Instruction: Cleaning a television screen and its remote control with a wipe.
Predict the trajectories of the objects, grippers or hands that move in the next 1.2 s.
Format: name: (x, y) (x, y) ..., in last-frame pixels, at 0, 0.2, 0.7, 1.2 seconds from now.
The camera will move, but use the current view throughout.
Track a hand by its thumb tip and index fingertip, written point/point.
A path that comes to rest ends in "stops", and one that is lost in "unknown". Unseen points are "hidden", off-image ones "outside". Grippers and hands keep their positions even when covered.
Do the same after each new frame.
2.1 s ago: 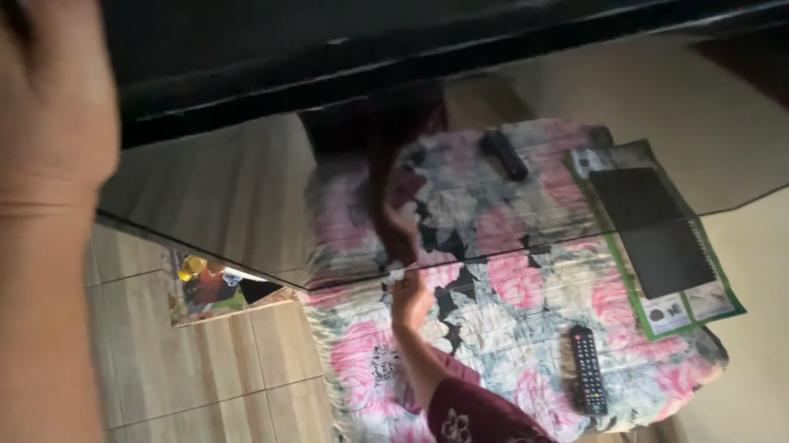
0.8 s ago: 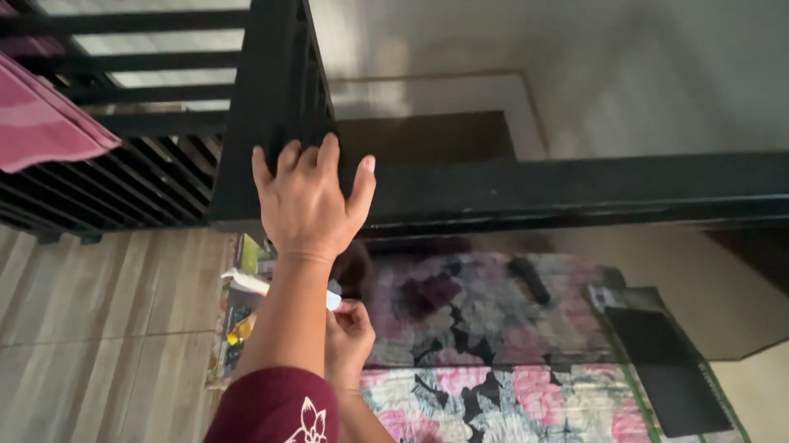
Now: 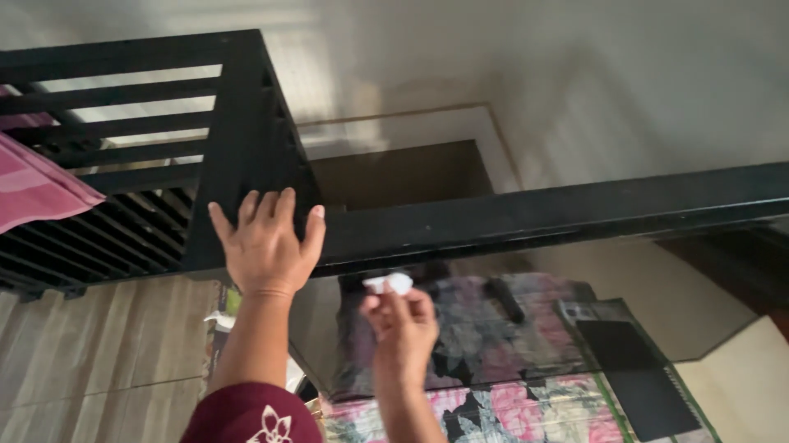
small white wipe: (391, 284) (445, 279) (477, 319) (373, 303)
right hand: (394, 287)/(400, 292) (450, 288)/(452, 289) (484, 325)/(475, 311) (387, 319)/(384, 308)

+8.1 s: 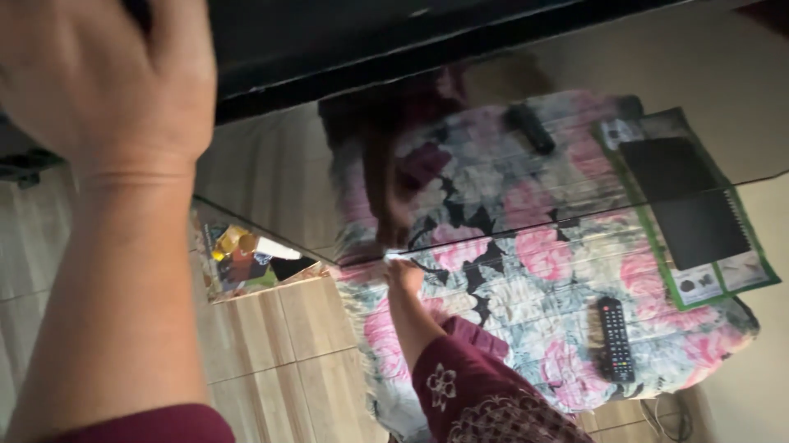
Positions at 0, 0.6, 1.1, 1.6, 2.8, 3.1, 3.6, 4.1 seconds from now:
small white wipe: (396, 256) (356, 265) (338, 261) (285, 266) (449, 146) (501, 126) (481, 123) (591, 101)
right hand: (393, 256)/(393, 258) (358, 266)/(356, 270) (335, 264)/(337, 265) (298, 272)/(284, 268) (446, 155)/(467, 149) (488, 141)/(506, 144) (484, 134)/(504, 125) (584, 109)/(598, 112)

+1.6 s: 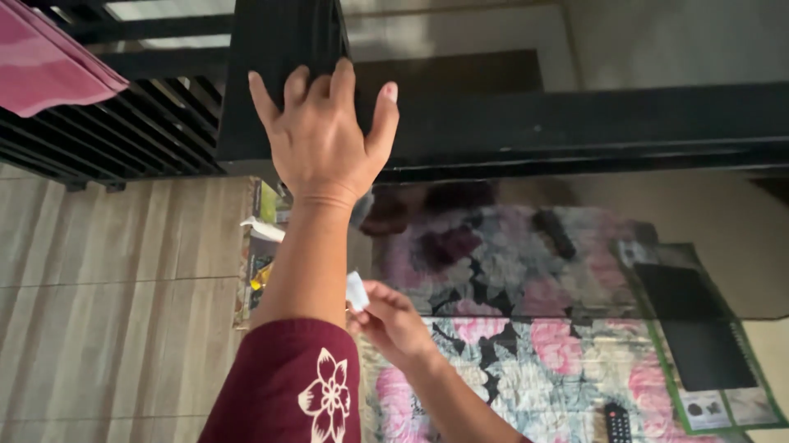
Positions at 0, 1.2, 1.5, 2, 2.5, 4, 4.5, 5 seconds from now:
small white wipe: (356, 292) (525, 219) (565, 212) (554, 206) (635, 206) hidden (362, 301) (373, 232)
left hand: (386, 89)/(345, 68) (362, 107)/(330, 92) (360, 106)/(327, 91) (360, 105)/(327, 93) (362, 104)/(329, 94) (371, 103)/(332, 81) stops
right hand: (365, 300)/(355, 294) (521, 225)/(539, 223) (554, 221)/(568, 225) (555, 214)/(572, 210) (628, 211)/(640, 215) (315, 254)/(315, 237) (362, 302)/(363, 301) (385, 241)/(379, 236)

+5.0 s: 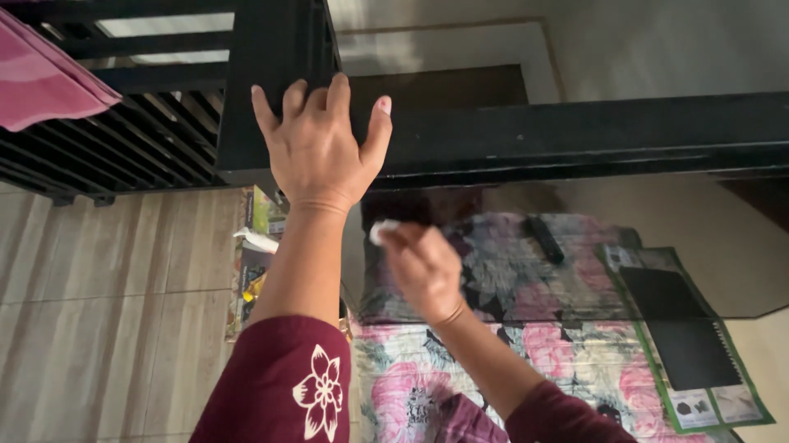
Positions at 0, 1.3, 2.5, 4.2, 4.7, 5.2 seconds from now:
small white wipe: (382, 230) (476, 310) (590, 303) (671, 199) (658, 285) (734, 218)
left hand: (381, 102)/(342, 84) (351, 118)/(335, 97) unknown
right hand: (393, 239)/(389, 234) (478, 324)/(472, 310) (602, 298)/(604, 302) (665, 216)/(681, 208) (662, 289)/(669, 291) (723, 235)/(741, 229)

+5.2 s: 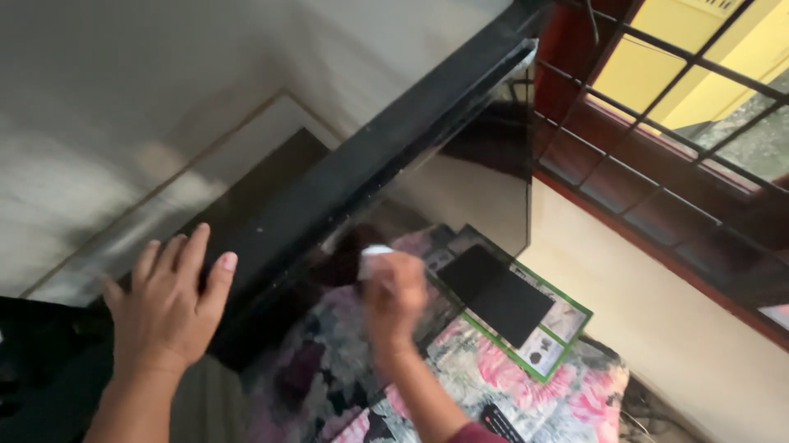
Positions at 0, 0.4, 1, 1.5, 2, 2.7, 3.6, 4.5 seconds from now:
small white wipe: (374, 255) (463, 283) (381, 237) (476, 274) (361, 220) (455, 212) (492, 240) (483, 239)
left hand: (227, 263)/(198, 230) (215, 275)/(186, 248) (204, 281)/(178, 256) (190, 283)/(161, 265) (175, 294)/(147, 267) (167, 291)/(142, 268) (161, 293)/(135, 268) (152, 303)/(134, 271)
right hand: (379, 270)/(380, 263) (469, 277)/(471, 274) (387, 250)/(387, 242) (476, 267)/(480, 267) (369, 228)/(370, 219) (465, 215)/(467, 212) (498, 235)/(502, 234) (497, 226)/(497, 224)

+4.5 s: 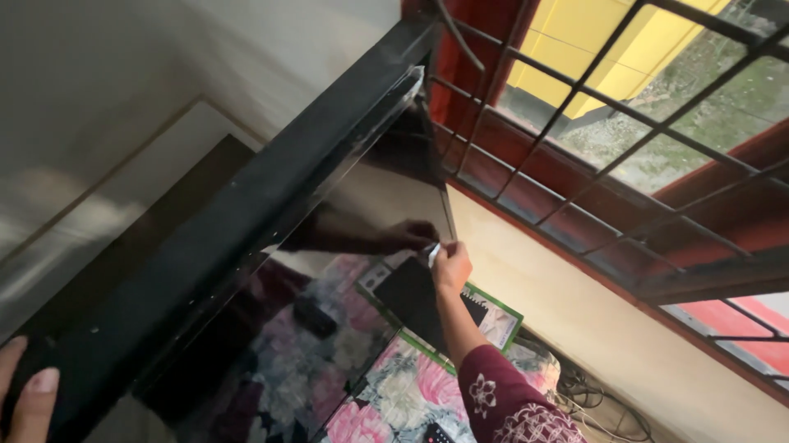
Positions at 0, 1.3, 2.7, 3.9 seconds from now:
small white wipe: (434, 255) (387, 155) (457, 225) (458, 414)
left hand: (62, 363)/(34, 328) (58, 375)/(25, 354) (302, 408)/(289, 398) (157, 428)/(122, 408)
right hand: (447, 241)/(447, 239) (392, 166)/(398, 152) (467, 226)/(469, 225) (470, 411)/(462, 402)

